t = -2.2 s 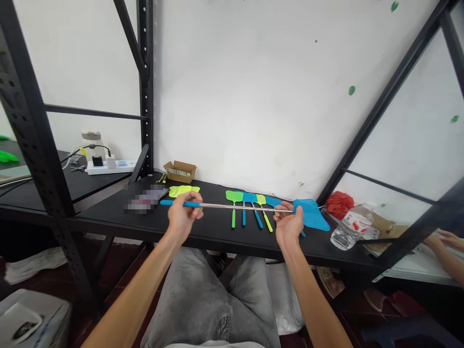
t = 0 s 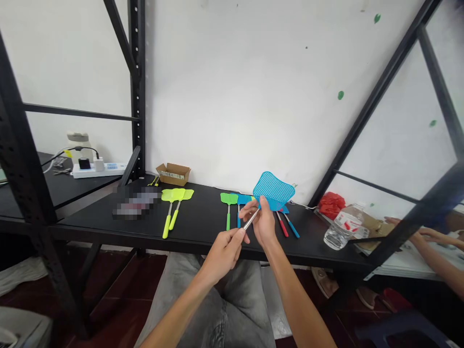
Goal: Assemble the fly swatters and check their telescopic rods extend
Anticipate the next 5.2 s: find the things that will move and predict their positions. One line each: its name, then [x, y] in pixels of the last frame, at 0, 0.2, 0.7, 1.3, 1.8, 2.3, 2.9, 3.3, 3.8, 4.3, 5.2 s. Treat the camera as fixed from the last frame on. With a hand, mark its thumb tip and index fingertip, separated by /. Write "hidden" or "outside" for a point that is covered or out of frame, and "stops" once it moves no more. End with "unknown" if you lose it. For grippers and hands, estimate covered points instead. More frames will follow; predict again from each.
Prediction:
blue telescopic fly swatter: [257, 212] [255, 207] [217, 205] [214, 209] [220, 207] stops
yellow-green telescopic fly swatter: [179, 205] [179, 205] [179, 205] [179, 205] [179, 205] [195, 208] [233, 204] [260, 228] [253, 233] [262, 227] [263, 228]
left hand: [245, 226]/[249, 241] [246, 220]/[249, 232] [216, 222]/[216, 210] [215, 228]/[215, 222] [203, 220]/[203, 211] [191, 224]/[201, 217] [218, 215]/[221, 209] [245, 240]/[249, 237] [252, 236]/[249, 250] [241, 239]/[238, 244] [240, 235]/[236, 243]
right hand: [268, 194]/[252, 205] [254, 203]/[240, 210] [225, 230]/[221, 223] [218, 311]/[210, 315] [214, 315]/[208, 322] [215, 312]/[208, 320] [244, 237]/[236, 233] [268, 222]/[258, 223] [256, 227]/[249, 230] [278, 215]/[272, 219] [257, 223]/[245, 231]

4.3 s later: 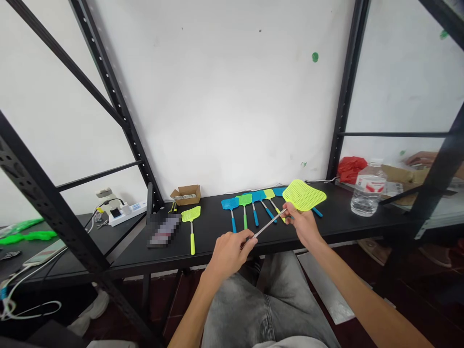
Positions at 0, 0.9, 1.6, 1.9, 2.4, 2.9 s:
yellow-green telescopic fly swatter: [272, 221] [274, 222] [279, 213] [279, 213] [286, 214] [286, 210]
left hand: [256, 238]/[256, 243] [255, 235]/[255, 243] [241, 232]/[239, 241] [243, 233]/[242, 237] [251, 236]/[247, 246] [240, 235]/[230, 248]
right hand: [284, 204]/[282, 209] [266, 219]/[260, 229] [299, 197]/[294, 204] [287, 202]/[280, 208] [267, 217]/[260, 226] [287, 201]/[281, 211]

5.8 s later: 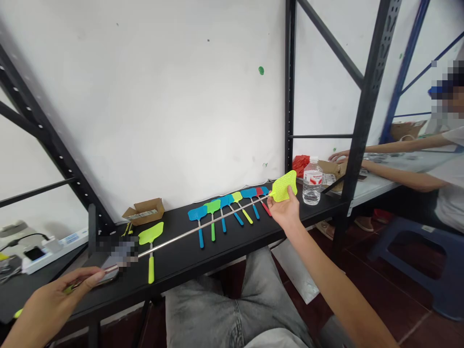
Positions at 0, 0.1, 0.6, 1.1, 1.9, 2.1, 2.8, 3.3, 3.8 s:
yellow-green telescopic fly swatter: [181, 235] [179, 236] [183, 236] [195, 232] [205, 225] [214, 221] [213, 229] [214, 233] [195, 219]
left hand: [98, 272]/[100, 275] [97, 274]/[100, 276] [108, 273]/[111, 273] [147, 258]/[145, 258] [150, 256]/[149, 253] [179, 247]/[181, 245] [174, 249]/[174, 247] [189, 246]/[190, 245] [185, 238]/[189, 231]
right hand: [289, 186]/[282, 185] [289, 186]/[283, 186] [282, 187]/[284, 187] [269, 192]/[272, 194] [272, 189]/[274, 194] [250, 202]/[252, 203] [260, 197]/[259, 191] [243, 211]/[240, 203] [254, 201]/[254, 198]

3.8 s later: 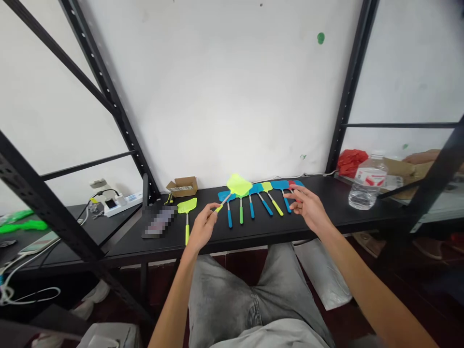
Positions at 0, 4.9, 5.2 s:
yellow-green telescopic fly swatter: [228, 197] [221, 209] [221, 209]
yellow-green telescopic fly swatter: [187, 218] [199, 219] [198, 218]
left hand: [218, 213]/[222, 207] [193, 229]/[198, 222] [193, 229]/[198, 222]

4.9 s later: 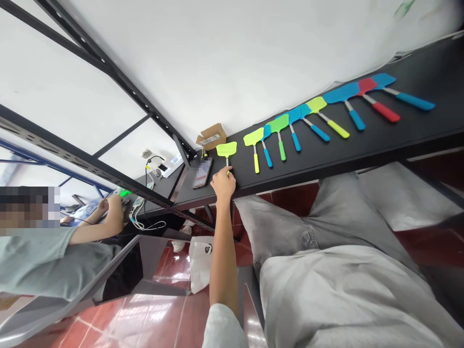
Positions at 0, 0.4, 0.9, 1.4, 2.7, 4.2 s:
yellow-green telescopic fly swatter: [228, 162] [227, 162] [227, 161] [234, 139] [304, 154] [318, 135]
left hand: [229, 174]/[232, 167] [229, 174]/[232, 167] [229, 174]/[232, 167] [233, 157]/[233, 143] [298, 157]/[306, 168] [292, 172]/[287, 183]

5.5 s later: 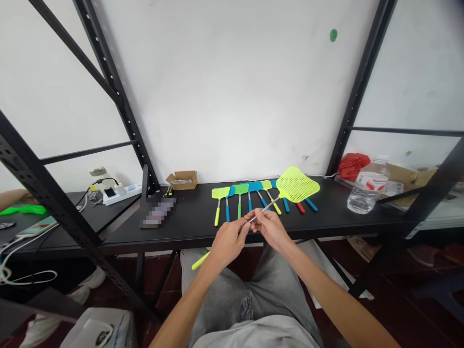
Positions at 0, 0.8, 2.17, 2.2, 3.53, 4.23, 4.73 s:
yellow-green telescopic fly swatter: [261, 212] [263, 211] [261, 212] [262, 212] [224, 217] [227, 207] [236, 206]
left hand: [248, 224]/[250, 233] [242, 226]/[240, 241] [237, 228]/[235, 240] [236, 228]/[234, 240] [167, 237]/[152, 237] [169, 222]/[157, 227] unknown
right hand: [258, 210]/[250, 216] [280, 194]/[277, 200] [262, 205]/[259, 213] [264, 203]/[261, 211] [312, 187]/[301, 190] [327, 186]/[320, 188] [321, 183]/[314, 185]

